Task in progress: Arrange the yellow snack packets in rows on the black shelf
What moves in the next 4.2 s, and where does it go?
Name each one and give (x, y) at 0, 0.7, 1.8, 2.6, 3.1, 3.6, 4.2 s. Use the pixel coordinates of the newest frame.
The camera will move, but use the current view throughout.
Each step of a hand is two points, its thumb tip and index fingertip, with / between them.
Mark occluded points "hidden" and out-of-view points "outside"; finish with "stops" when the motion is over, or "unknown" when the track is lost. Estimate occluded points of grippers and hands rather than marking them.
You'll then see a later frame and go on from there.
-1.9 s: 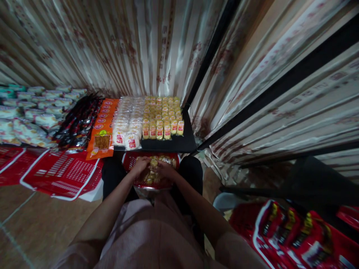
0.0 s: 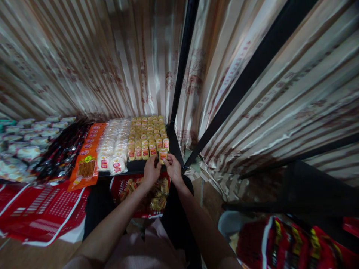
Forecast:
yellow snack packet with red label: (163, 155) (161, 149) stops
left hand: (159, 163)/(159, 156) (157, 166)/(161, 156) (156, 168)/(161, 157) (156, 171)/(160, 161) (146, 202)/(149, 198) (151, 201)/(154, 199) (148, 194)/(150, 190)
right hand: (164, 159)/(164, 155) (163, 154)/(164, 148) (166, 149)/(168, 142) (167, 150)/(169, 143) (149, 196)/(148, 195) (150, 198)/(150, 199) (150, 186)/(147, 186)

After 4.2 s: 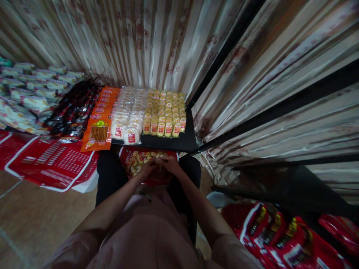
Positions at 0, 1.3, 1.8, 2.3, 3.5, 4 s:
yellow snack packet with red label: (158, 160) (183, 141) (188, 133) hidden (182, 125) hidden
left hand: (158, 167)/(159, 165) (180, 147)/(180, 144) (179, 145)/(184, 135) (175, 146)/(178, 135) (178, 145)/(177, 132) (178, 145)/(177, 133)
right hand: (161, 161)/(158, 161) (183, 145)/(185, 140) (189, 136)/(190, 131) unknown

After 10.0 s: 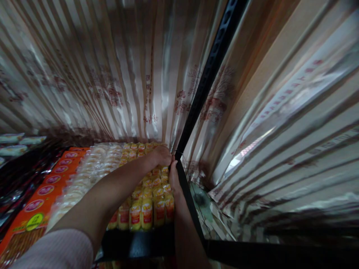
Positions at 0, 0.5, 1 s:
left hand: (169, 161)/(166, 163) (158, 143)/(158, 143) (149, 147)/(149, 144)

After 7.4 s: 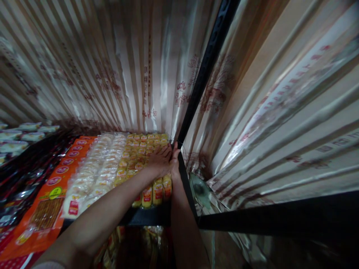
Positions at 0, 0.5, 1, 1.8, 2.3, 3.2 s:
left hand: (176, 160)/(173, 152) (175, 162)/(170, 153) (174, 163)/(170, 154) (171, 189)/(172, 185) (170, 181)/(174, 173) outside
right hand: (179, 149)/(172, 141) (184, 150)/(177, 142) (182, 149)/(176, 147) (189, 150)/(178, 146) (172, 164)/(170, 155) (166, 192)/(171, 180)

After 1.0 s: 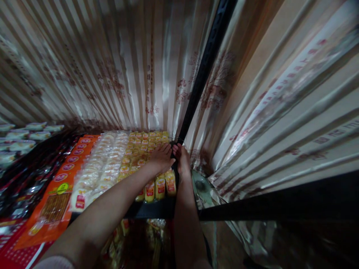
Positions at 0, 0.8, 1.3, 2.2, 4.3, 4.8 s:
left hand: (175, 159)/(172, 150) (173, 183)/(173, 180) (172, 176)/(176, 169) outside unknown
right hand: (184, 145)/(178, 144) (191, 147)/(180, 143) (174, 159)/(172, 151) (169, 187)/(173, 175) unknown

